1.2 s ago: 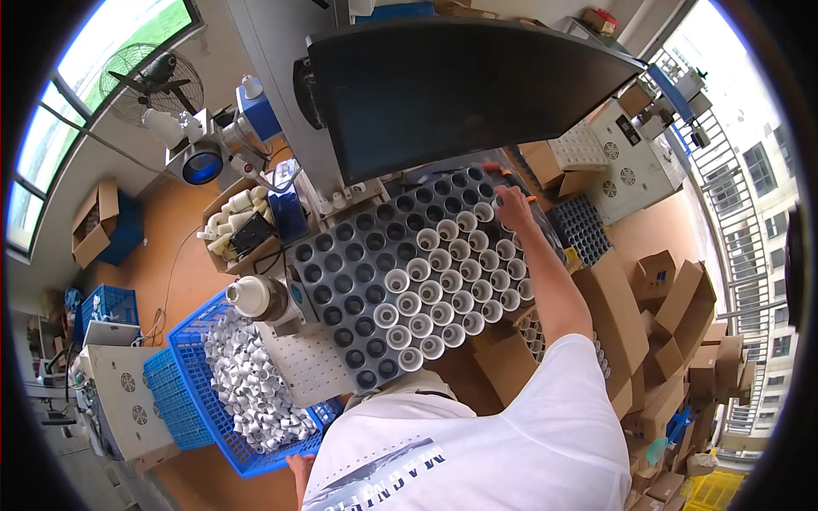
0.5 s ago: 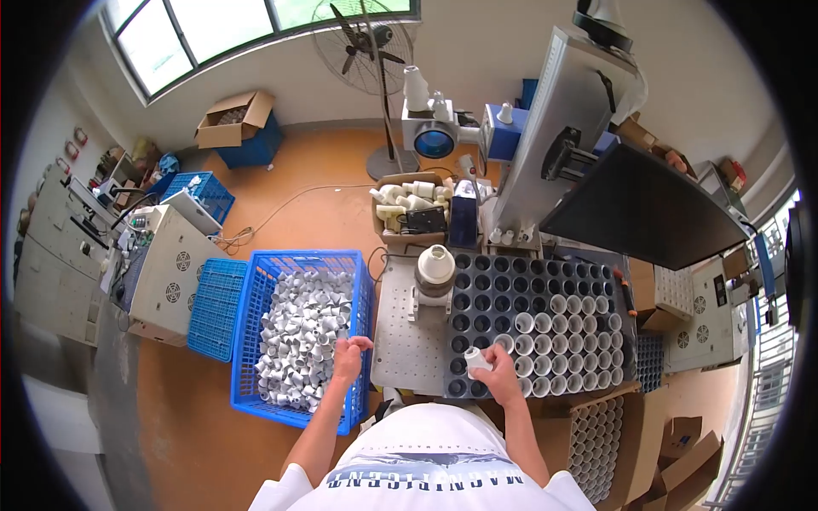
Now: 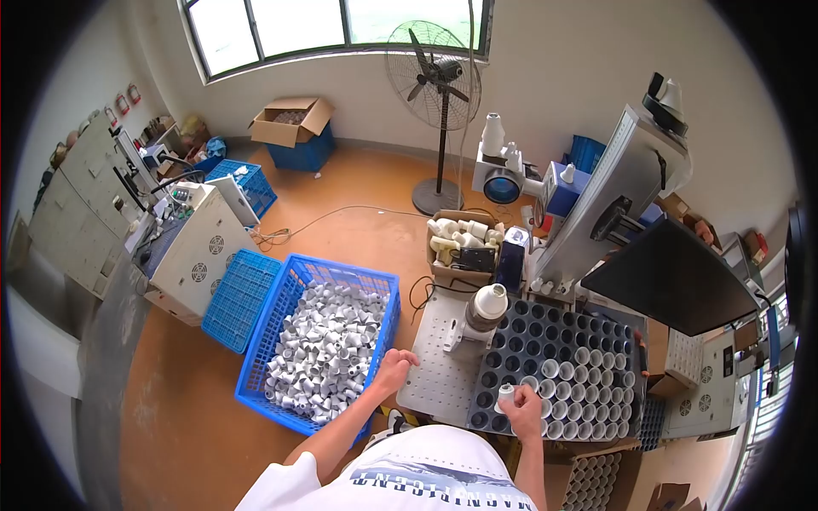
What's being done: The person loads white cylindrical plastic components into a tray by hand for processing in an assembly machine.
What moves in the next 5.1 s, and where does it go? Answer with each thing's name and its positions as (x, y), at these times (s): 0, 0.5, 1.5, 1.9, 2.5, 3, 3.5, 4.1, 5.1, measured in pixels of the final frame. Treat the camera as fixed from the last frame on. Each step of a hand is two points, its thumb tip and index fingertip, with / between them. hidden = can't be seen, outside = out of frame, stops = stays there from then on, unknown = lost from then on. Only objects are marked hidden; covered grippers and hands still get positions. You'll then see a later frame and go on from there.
white plastic component: (506, 396) (515, 396) (493, 297) stops
white plastic component: hidden hidden hidden hidden hidden (532, 348) (559, 382) (547, 400) (549, 353)
white plastic component: hidden hidden hidden hidden hidden (606, 328) (573, 320) stops
left hand: (404, 365)/(415, 365) (419, 325)/(433, 321) (308, 324)/(310, 323) (340, 430)/(336, 428) (340, 384)/(336, 379) (340, 392)/(335, 386) (370, 344)/(374, 344) (443, 285)/(459, 280) (493, 286)/(507, 281)
right hand: (502, 403)/(520, 405) (512, 399)/(526, 405) (486, 306)/(500, 313) (559, 340)/(564, 345) (620, 358)/(619, 356) (533, 355)/(535, 350) (556, 384)/(569, 389) (545, 399)/(557, 411) (549, 354)/(553, 350)

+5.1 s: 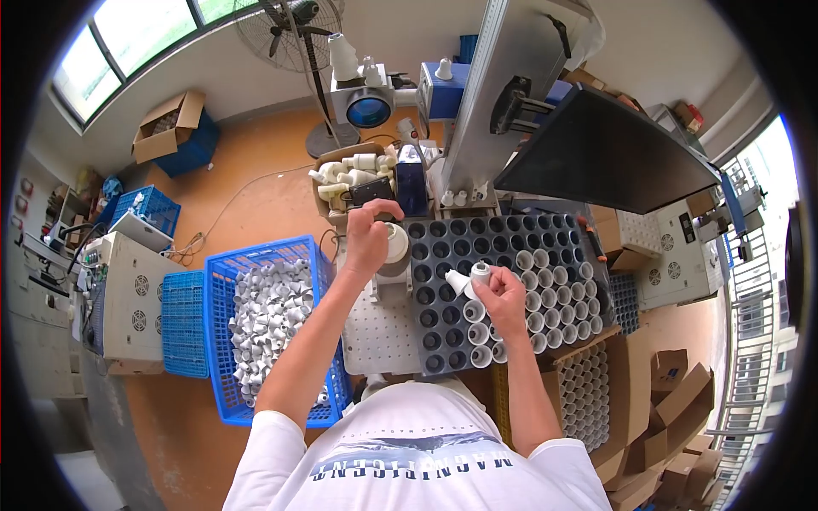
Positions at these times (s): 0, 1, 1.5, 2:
white plastic component: (479, 277) (388, 240) stops
white plastic component: (456, 281) (451, 279) (479, 304) (495, 319)
left hand: (376, 229)/(393, 216) (318, 440)/(314, 439) (318, 376)/(320, 377) (312, 397)/(309, 394)
right hand: (476, 283)/(480, 276) (452, 288)/(456, 271) (481, 303)/(487, 290) (486, 319)/(493, 305)

